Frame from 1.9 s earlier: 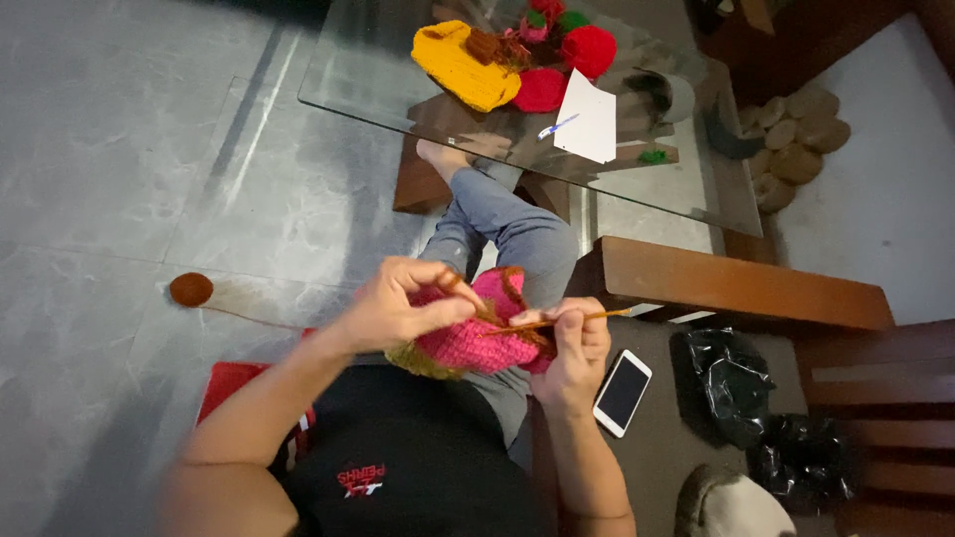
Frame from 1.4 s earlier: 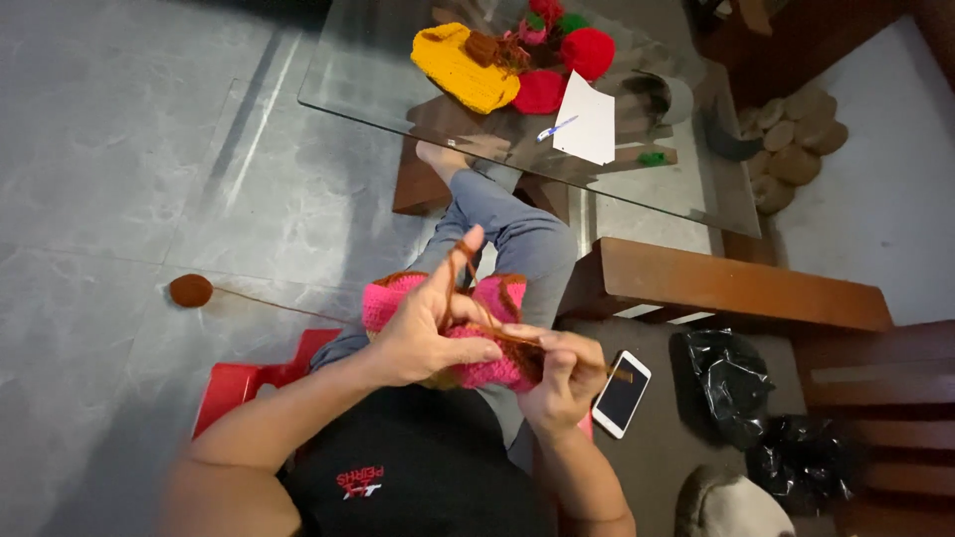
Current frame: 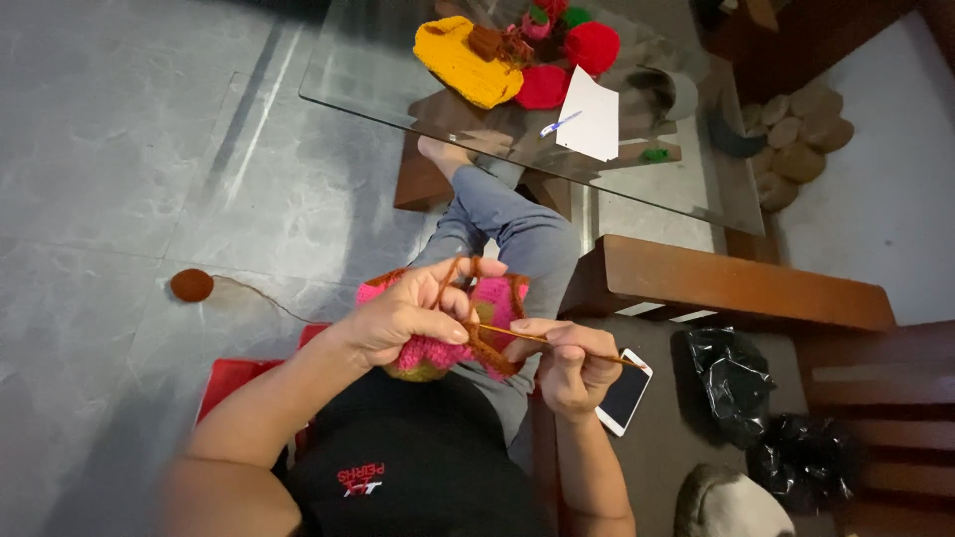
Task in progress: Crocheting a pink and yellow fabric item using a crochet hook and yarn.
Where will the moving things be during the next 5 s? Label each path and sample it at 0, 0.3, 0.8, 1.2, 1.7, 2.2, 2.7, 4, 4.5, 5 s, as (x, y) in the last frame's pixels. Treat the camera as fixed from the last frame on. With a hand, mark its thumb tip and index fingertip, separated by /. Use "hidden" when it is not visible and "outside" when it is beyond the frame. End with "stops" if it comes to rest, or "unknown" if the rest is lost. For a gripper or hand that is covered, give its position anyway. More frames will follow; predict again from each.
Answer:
pink and yellow crochet piece: (448, 340) (474, 326) (469, 338) (465, 341) (458, 334) (472, 328) (477, 324) (473, 341) (468, 344) (444, 313)
orange crochet hook: (555, 343) (551, 332) (542, 338) (560, 320) (505, 334) (561, 338) (531, 326) (548, 325) (546, 331) (525, 344)
left hand: (471, 336)/(497, 262) (492, 348)/(488, 243) (489, 340)/(498, 246) (479, 333)/(493, 255) (491, 332)/(491, 261) (491, 331)/(499, 274) (498, 332)/(493, 247) (468, 288)/(458, 308) (450, 305)/(442, 330) (498, 342)/(480, 254)
right hand: (576, 350)/(556, 342) (572, 329)/(547, 327) (554, 359)/(527, 332) (592, 317)/(566, 317) (492, 354)/(494, 347) (583, 345)/(560, 340) (545, 330)/(533, 328) (564, 310)/(546, 320) (563, 315)/(545, 323) (503, 328)/(501, 322)

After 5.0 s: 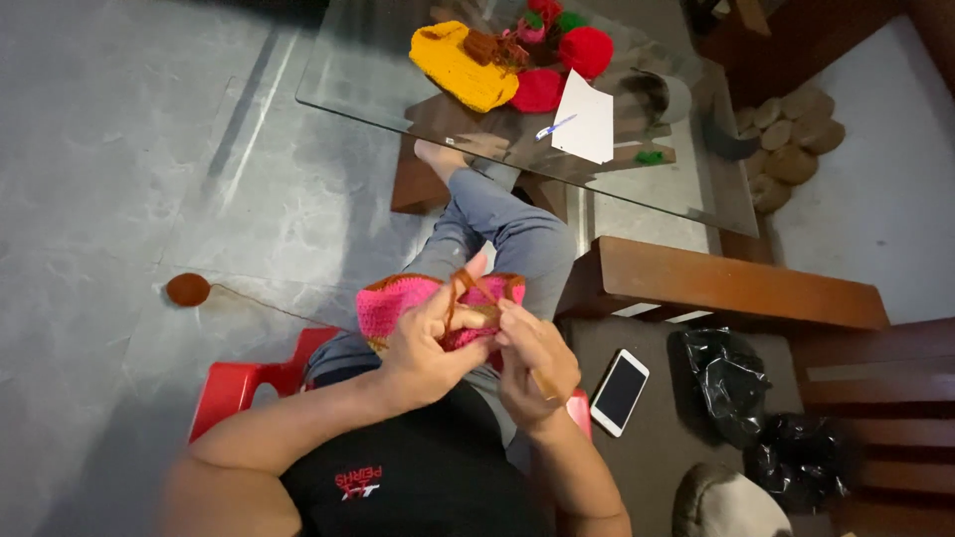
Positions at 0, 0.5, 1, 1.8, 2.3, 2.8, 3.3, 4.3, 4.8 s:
pink and yellow crochet piece: (442, 316) (458, 336) (453, 337) (454, 336) (446, 339) (447, 341) (447, 325) (461, 321) (461, 345)
orange crochet hook: (522, 346) (554, 342) (562, 353) (540, 357) (553, 365) (562, 358) (533, 336) (533, 333) (562, 316)
left hand: (495, 345)/(477, 257) (487, 339)/(497, 257) (482, 341)/(499, 271) (491, 332)/(489, 257) (471, 323)/(486, 273) (470, 337)/(492, 287) (502, 351)/(506, 266) (498, 344)/(482, 243) (483, 328)/(493, 257)
right hand: (500, 331)/(499, 324) (573, 353)/(552, 335) (578, 361)/(555, 346) (536, 371)/(531, 344) (567, 379)/(546, 359) (572, 369)/(554, 359) (548, 339)/(535, 337) (522, 346)/(526, 342) (596, 312)/(568, 309)

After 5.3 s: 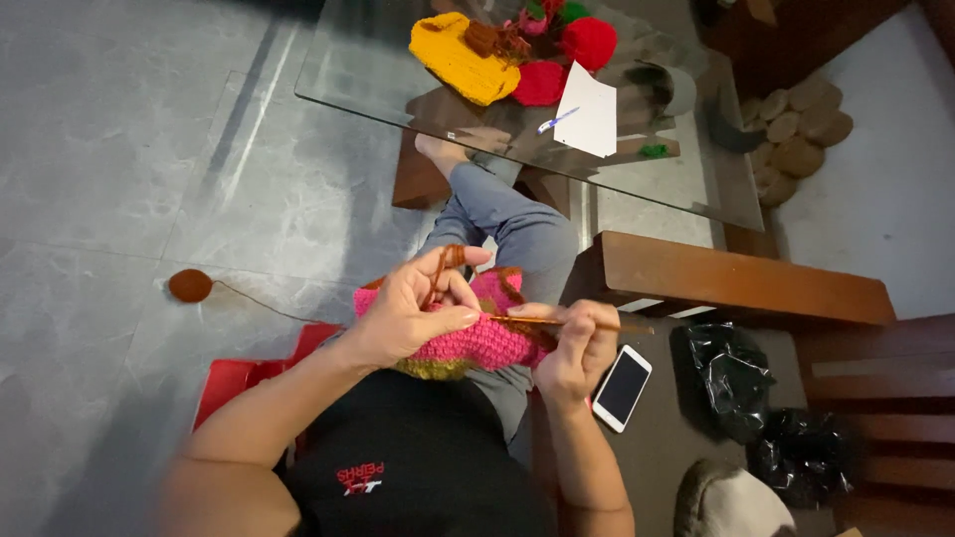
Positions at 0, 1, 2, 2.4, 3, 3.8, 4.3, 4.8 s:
orange crochet hook: (555, 322) (550, 325) (530, 329) (564, 325) (551, 319) (519, 333) (563, 346) (558, 344)
left hand: (483, 321)/(487, 248) (492, 324)/(500, 273) (486, 319)/(493, 264) (478, 321)/(486, 279) (446, 269)/(428, 287) (497, 340)/(476, 219) (476, 335)/(486, 236) (463, 328)/(492, 266)
right hand: (597, 325)/(570, 327) (567, 326)/(550, 322) (533, 338)/(519, 318) (597, 325)/(571, 324) (571, 306)/(553, 315) (511, 346)/(507, 330) (584, 354)/(559, 338) (577, 352)/(555, 343)

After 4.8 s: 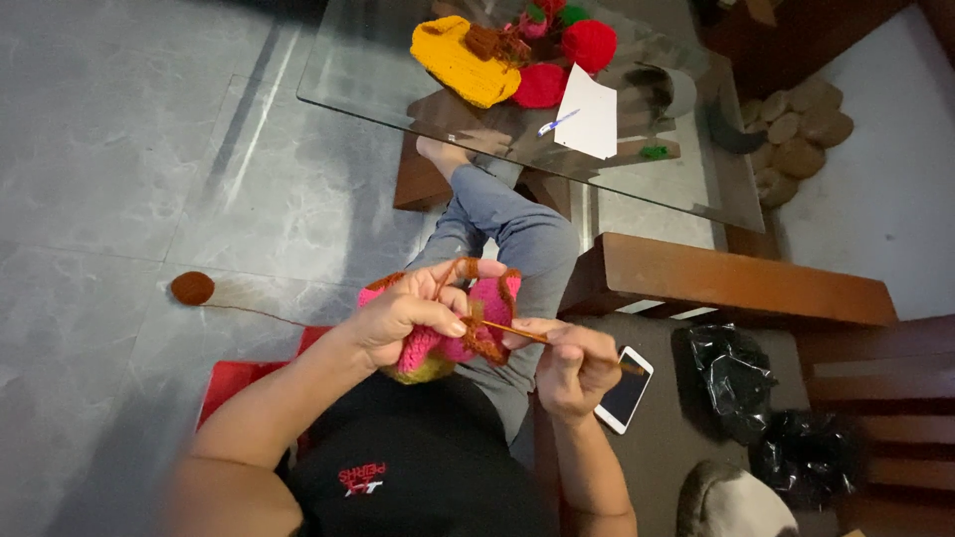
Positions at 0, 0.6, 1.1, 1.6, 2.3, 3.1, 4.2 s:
pink and yellow crochet piece: (448, 340) (466, 328) (468, 322) (442, 342) (454, 324) (459, 320) (450, 337)
orange crochet hook: (558, 345) (562, 330) (557, 329) (550, 339) (539, 318) (549, 315) (545, 342)
left hand: (463, 329)/(493, 267) (477, 339)/(487, 254) (485, 345)/(491, 256) (460, 331)/(502, 268) (497, 341)/(494, 256) (501, 336)/(499, 258) (480, 319)/(484, 252)
right hand: (577, 352)/(555, 343) (588, 333)/(567, 327) (584, 332)/(559, 326) (574, 346)/(556, 341) (560, 317)/(541, 313) (563, 310)/(549, 303) (557, 350)/(540, 331)

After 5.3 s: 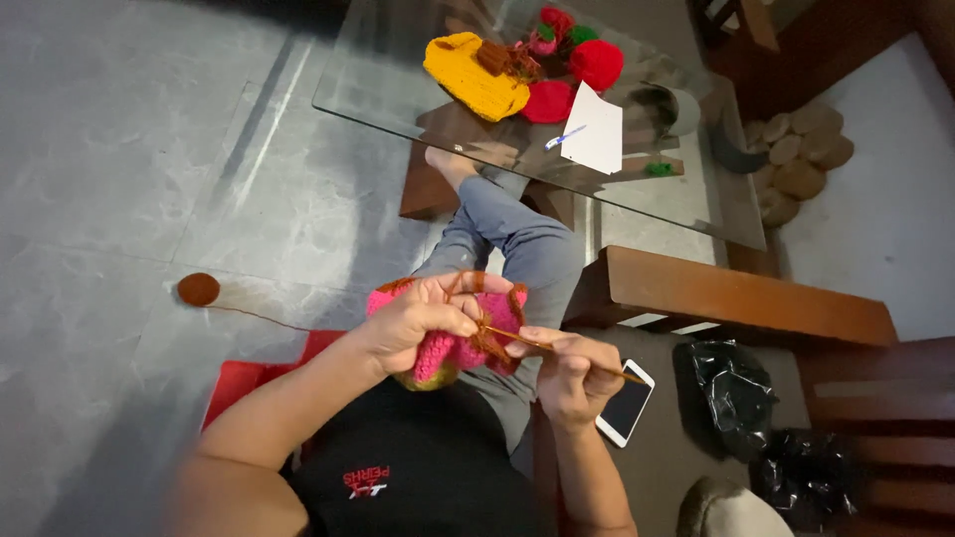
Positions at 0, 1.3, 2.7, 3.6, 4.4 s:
pink and yellow crochet piece: (454, 343) (461, 342) (488, 332) (490, 303) (472, 340)
orange crochet hook: (564, 354) (547, 325) (539, 390) (541, 376) (552, 304)
left hand: (475, 333)/(506, 284) (509, 339)/(514, 331) (494, 385)/(456, 395) (491, 349)/(492, 264) (473, 327)/(483, 232)
right hand: (584, 365)/(557, 350) (546, 318)/(534, 322) (533, 415)/(543, 417) (522, 344)/(506, 333) (561, 291)/(541, 296)

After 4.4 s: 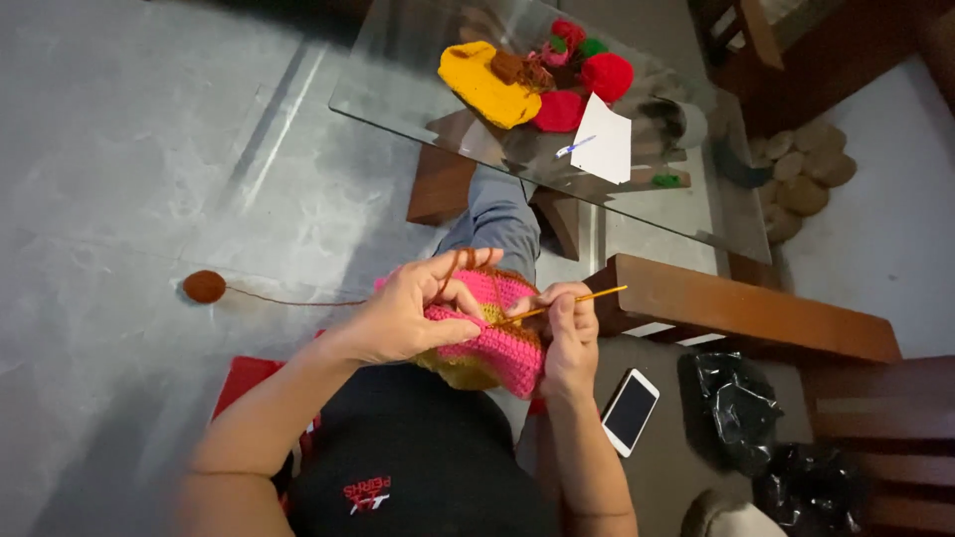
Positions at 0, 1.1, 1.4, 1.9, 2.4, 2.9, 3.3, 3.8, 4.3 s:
orange crochet hook: (561, 304) (556, 343) (562, 326) (559, 315) (534, 350) (567, 350) (557, 320) (583, 310) (541, 349)
left hand: (484, 324)/(497, 228) (490, 323)/(496, 278) (497, 330)/(499, 290) (471, 298)/(476, 299) (492, 327)/(485, 232) (485, 326)/(495, 239) (494, 337)/(508, 267) (467, 291)/(435, 310) (499, 318)/(458, 212)
right hand: (572, 291)/(550, 296) (589, 365)/(566, 351) (559, 321)/(541, 317) (550, 306)/(532, 314) (502, 334)/(505, 322) (554, 345)/(541, 330) (557, 315)/(540, 316) (598, 300)/(573, 304) (523, 342)/(517, 323)

